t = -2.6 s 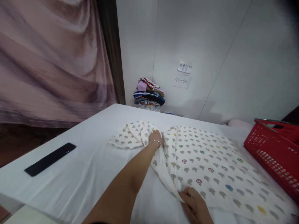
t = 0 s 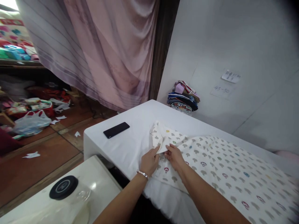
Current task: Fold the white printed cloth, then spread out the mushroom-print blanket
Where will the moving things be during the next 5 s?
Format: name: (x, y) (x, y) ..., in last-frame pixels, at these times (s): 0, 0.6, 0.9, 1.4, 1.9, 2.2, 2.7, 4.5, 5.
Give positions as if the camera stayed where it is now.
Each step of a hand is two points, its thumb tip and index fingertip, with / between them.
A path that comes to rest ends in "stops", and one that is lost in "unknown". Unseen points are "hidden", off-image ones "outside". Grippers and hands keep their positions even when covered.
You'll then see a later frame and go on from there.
white mushroom-print blanket: (215, 168) (218, 169) (215, 168) (213, 167) (216, 167) (217, 167) (215, 166) (207, 155) (200, 151)
left hand: (157, 154)/(160, 146) (157, 145)/(155, 145) (160, 152)/(157, 151) (151, 144)/(154, 145) (156, 148)/(157, 150) (158, 150)/(157, 149) (132, 139)/(131, 140) (126, 149)/(125, 149) (125, 144)/(125, 144)
right hand: (165, 145)/(166, 144) (163, 143)/(163, 142) (165, 143)/(165, 143) (158, 143)/(160, 143) (158, 145)/(156, 143) (158, 146)/(153, 143) (185, 178)/(180, 179) (180, 147)/(176, 146) (160, 112)/(161, 107)

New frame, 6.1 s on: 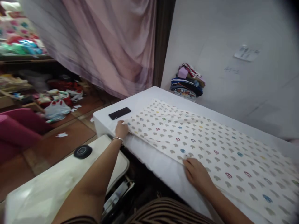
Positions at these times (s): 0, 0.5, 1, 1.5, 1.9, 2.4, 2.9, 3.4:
left hand: (125, 125)/(123, 122) (126, 125)/(123, 122) (129, 124)/(126, 120) (136, 125)/(132, 121) (167, 148)/(166, 150) (157, 161)/(161, 161) (157, 162)/(162, 159) (159, 159)/(164, 155)
right hand: (187, 169)/(182, 162) (178, 160)/(174, 160) (184, 151)/(180, 149) (185, 147)/(182, 148) (184, 148)/(181, 149) (181, 159)/(176, 158) (176, 166)/(171, 161) (175, 163)/(170, 159)

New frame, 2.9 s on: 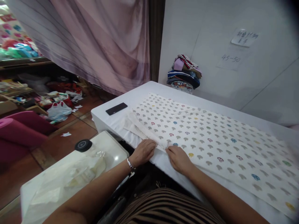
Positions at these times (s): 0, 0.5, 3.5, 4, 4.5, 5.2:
white mushroom-print blanket: (193, 126) (192, 125) (182, 120) (179, 118) (171, 110) (175, 112)
right hand: (170, 153)/(166, 149) (170, 150)/(166, 148) (170, 90)/(170, 92) (164, 95)/(166, 95) (162, 92)/(162, 93) (159, 101)/(158, 99)

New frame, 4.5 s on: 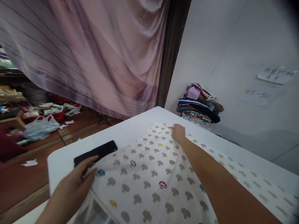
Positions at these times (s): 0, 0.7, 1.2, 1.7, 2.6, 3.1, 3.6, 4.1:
white mushroom-print blanket: (194, 171) (206, 183) outside outside outside outside outside outside
left hand: (95, 170)/(96, 158) (98, 163)/(100, 156) (101, 160)/(103, 153) (110, 188)/(113, 179) outside outside outside outside
right hand: (174, 127)/(174, 127) (172, 147)/(170, 141) outside unknown

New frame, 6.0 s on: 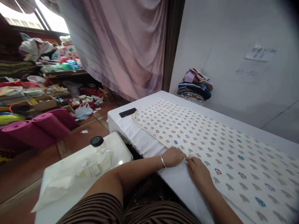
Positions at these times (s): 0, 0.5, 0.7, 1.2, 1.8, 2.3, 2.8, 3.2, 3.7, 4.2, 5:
white mushroom-print blanket: (196, 131) (195, 130) (195, 130) (195, 130) (195, 129) (195, 129) (191, 128) (184, 125) (183, 124) stops
left hand: (182, 158)/(183, 158) (159, 140)/(162, 139) (161, 134)/(163, 134) (158, 138)/(160, 139) (160, 138)/(160, 139) (163, 141)/(162, 141) (159, 143)/(160, 143) (158, 143)/(158, 143) (150, 134)/(149, 135) (146, 132)/(147, 133) (134, 120)/(131, 122)
right hand: (189, 164)/(186, 159) (189, 164)/(184, 159) (189, 165)/(185, 158) (189, 165)/(184, 159) (188, 160)/(183, 156) (188, 156)/(185, 155) (187, 166)/(180, 162) (168, 149)/(163, 145) (163, 147)/(159, 145) (159, 144)/(155, 142) (158, 144)/(153, 140)

